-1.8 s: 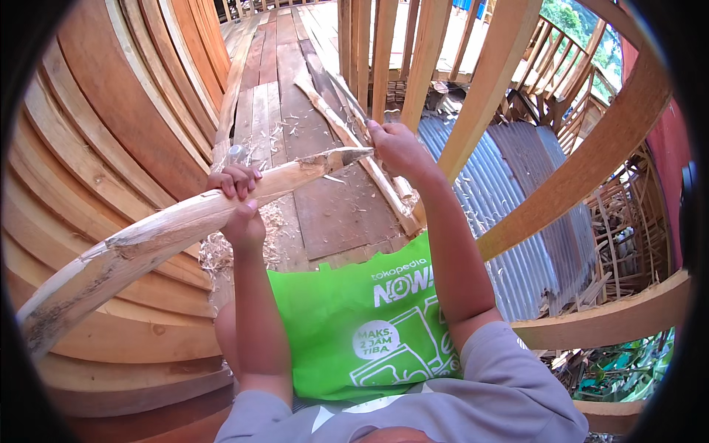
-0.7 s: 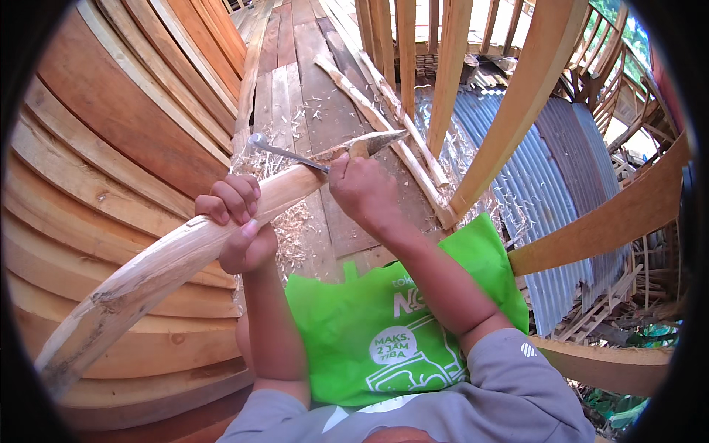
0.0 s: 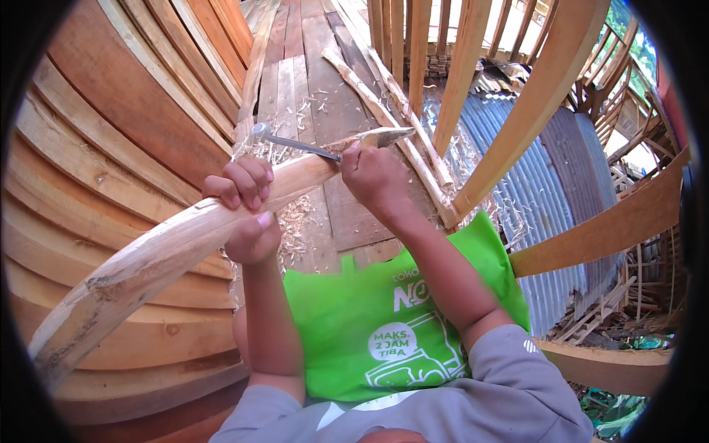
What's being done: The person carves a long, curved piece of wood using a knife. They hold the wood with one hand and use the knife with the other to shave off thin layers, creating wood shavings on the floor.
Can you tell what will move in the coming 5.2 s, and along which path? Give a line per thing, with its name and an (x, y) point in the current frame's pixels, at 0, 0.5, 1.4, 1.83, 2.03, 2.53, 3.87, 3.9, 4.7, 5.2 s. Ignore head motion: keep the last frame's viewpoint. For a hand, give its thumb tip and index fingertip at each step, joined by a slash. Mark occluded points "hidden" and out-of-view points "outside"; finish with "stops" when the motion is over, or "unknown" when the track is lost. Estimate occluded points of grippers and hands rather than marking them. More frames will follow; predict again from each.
long curved pale piece of wood: (213, 221) (200, 225) (215, 218) (215, 219) (216, 217) (221, 216) (197, 232) (200, 229) (182, 236) (149, 227)
knife with dark handle: (315, 151) (323, 144) (316, 150) (336, 124) (332, 132) (320, 132) (308, 145) (314, 143) (305, 157) (341, 140)
left hand: (264, 219)/(234, 201) (271, 218)/(237, 199) (265, 220)/(234, 201) (265, 220)/(233, 203) (263, 220)/(232, 202) (262, 220)/(232, 202) (233, 232)/(208, 225) (234, 232)/(209, 224) (243, 229)/(215, 221) (263, 205)/(233, 192)
right hand: (354, 143)/(360, 168) (365, 133)/(376, 155) (354, 144)/(359, 160) (361, 132)/(365, 153) (358, 134)/(360, 162) (342, 147)/(349, 170) (355, 142)/(363, 169) (355, 142)/(363, 169) (345, 145)/(359, 171) (358, 128)/(367, 151)

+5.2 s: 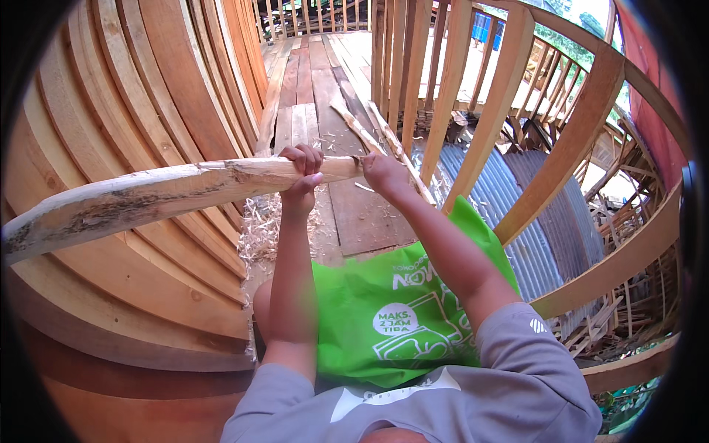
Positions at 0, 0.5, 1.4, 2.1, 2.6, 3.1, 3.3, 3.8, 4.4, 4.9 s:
long curved pale piece of wood: (227, 181) (224, 186) (267, 188) (273, 185) (301, 176) stops
knife with dark handle: (357, 162) (363, 165) (345, 169) (386, 110) (366, 158) (364, 158) (354, 165) (355, 166) (347, 165) (356, 153)
left hand: (321, 177)/(300, 168) (322, 179)/(300, 170) (306, 190)/(286, 182) (311, 192)/(290, 181) (304, 189)/(284, 183) (302, 190)/(282, 183) (301, 193)/(280, 185) (302, 195)/(281, 185) (307, 192)/(287, 185) (310, 191)/(289, 182)
right hand: (371, 153)/(374, 172) (372, 166)/(379, 175) (361, 176)/(370, 178) (398, 122)/(406, 132) (385, 161)/(388, 185) (385, 159)/(387, 178) (383, 159)/(386, 178) (379, 160)/(382, 181) (372, 163)/(375, 185) (384, 158)/(385, 180)

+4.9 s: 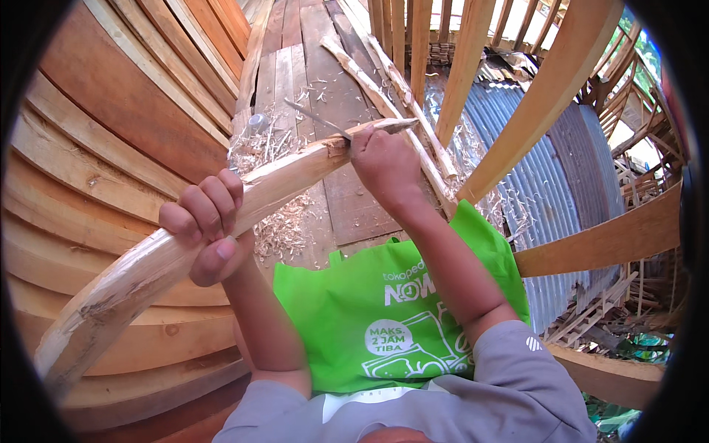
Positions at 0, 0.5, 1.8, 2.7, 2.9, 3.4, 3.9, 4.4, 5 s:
long curved pale piece of wood: (208, 221) (204, 225) (227, 212) (225, 216) (225, 213) (230, 212) stops
knife with dark handle: (329, 125) (310, 144) (345, 134) (328, 158) (343, 137) (315, 166) (334, 153) (351, 137) (332, 155)
left hand: (229, 248)/(196, 242) (221, 249)/(193, 244) (217, 227)/(188, 225) (204, 210)/(188, 223) (202, 206)/(185, 217) (200, 203)/(186, 216) (199, 199)/(184, 213) (201, 199)/(187, 214) (199, 199)/(188, 206)
right hand: (371, 130)/(377, 160) (356, 137)/(365, 166) (376, 141)/(377, 165) (359, 172)/(365, 180) (358, 165)/(365, 173) (356, 169)/(361, 175) (359, 163)/(363, 171) (361, 162)/(368, 173) (346, 179)/(354, 184)

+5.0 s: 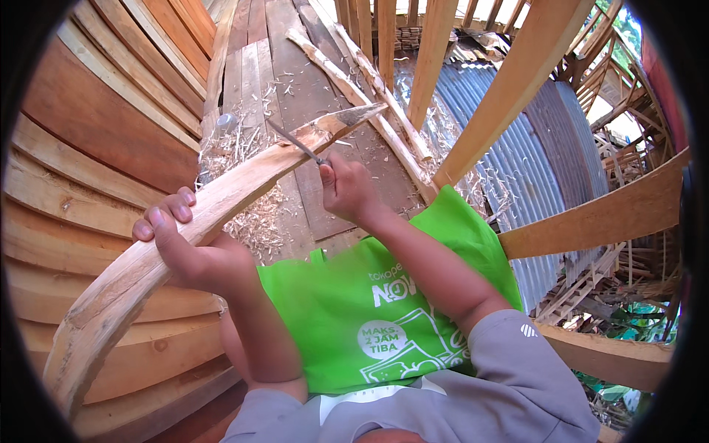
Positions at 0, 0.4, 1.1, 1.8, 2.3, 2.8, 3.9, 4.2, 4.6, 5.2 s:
long curved pale piece of wood: (199, 216) (199, 219) (197, 224) (188, 229) (192, 227) (195, 225) (197, 223) (197, 224) (207, 216) (202, 214)
knife with dark handle: (302, 147) (299, 134) (290, 154) (318, 134) (334, 106) (335, 124) (342, 111) (318, 141) (327, 134) (321, 128)
left hand: (162, 211)/(153, 220) (166, 215)/(160, 217) (161, 207)/(154, 214) (165, 208)/(162, 220) (173, 216)/(162, 235) (175, 213)/(165, 234) (171, 215)/(161, 234) (173, 216)/(159, 232) (185, 215)/(177, 234) (182, 209)/(176, 232)
right hand: (320, 171)/(328, 175) (322, 155)/(331, 163) (323, 158)/(334, 166) (348, 143)/(353, 147) (353, 123)/(354, 137) (337, 147)/(339, 164) (342, 133)/(349, 155) (338, 150)/(341, 164) (352, 142)/(350, 167) (340, 146)/(342, 170)

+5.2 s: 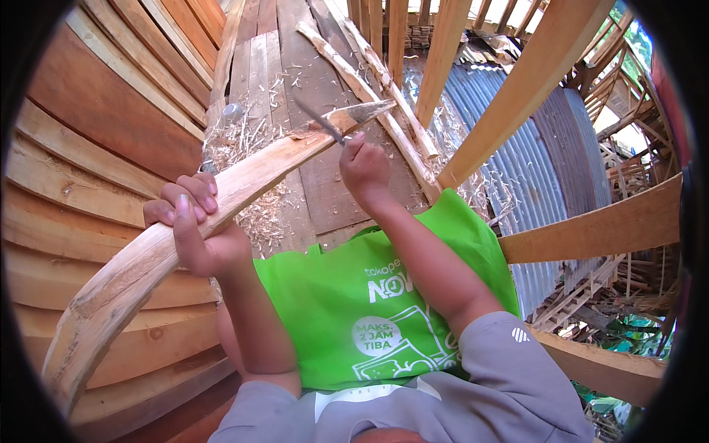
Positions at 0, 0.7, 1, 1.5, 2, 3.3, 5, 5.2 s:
long curved pale piece of wood: (205, 207) (200, 215) (204, 213) (202, 216) (199, 225) (195, 223) (184, 233) (182, 234)
knife with dark handle: (328, 126) (353, 117) (356, 118) (339, 131) (324, 152) (328, 104) (348, 84) (387, 85)
left hand: (185, 202)/(178, 224) (187, 206)/(180, 223) (189, 203)/(180, 224) (188, 206)/(176, 220) (193, 208)/(181, 222) (209, 226)/(184, 229) (219, 231)/(182, 232) (218, 231)/(181, 231)
right hand: (346, 145)/(347, 169) (369, 129)/(369, 155) (378, 131)/(376, 154) (364, 139)/(365, 156) (355, 144)/(357, 163) (351, 115)/(355, 136) (341, 117)/(342, 128) (385, 117)/(394, 126)

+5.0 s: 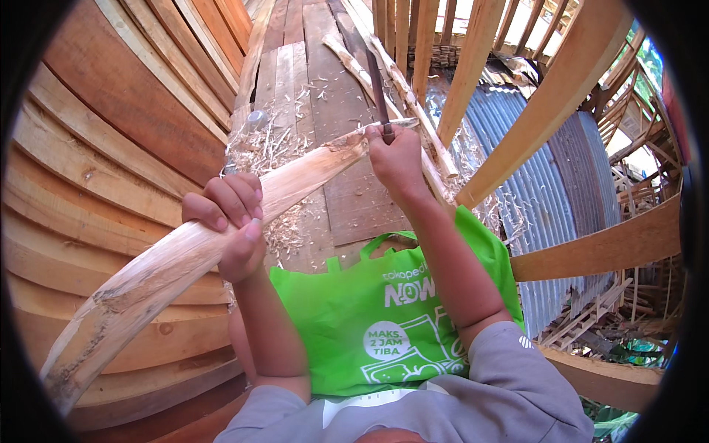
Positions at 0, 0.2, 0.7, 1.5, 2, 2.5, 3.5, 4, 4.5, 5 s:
long curved pale piece of wood: (218, 224) (216, 224) (226, 219) (221, 221) (217, 220) (212, 225) (252, 198) (232, 224) (192, 187) (194, 202)
knife with dark handle: (379, 97) (415, 102) (450, 86) (340, 127) (432, 90) (348, 134) (347, 124) (324, 128) (328, 129) (320, 134)
left hand: (254, 225)/(217, 222) (253, 225)/(215, 222) (245, 224)/(211, 220) (249, 223)/(219, 222) (245, 222)/(217, 220) (251, 231)/(216, 224) (257, 203)/(209, 203) (239, 272)/(187, 281) (172, 243)/(130, 225) (126, 239)/(149, 226)
right hand: (370, 129)/(369, 139) (412, 132)/(419, 141) (447, 109)/(449, 118) (348, 148)/(357, 155) (427, 110)/(439, 126) (363, 144)/(383, 163) (363, 154)/(366, 121) (336, 159)/(343, 119) (336, 162)/(349, 128) (335, 156)/(346, 139)

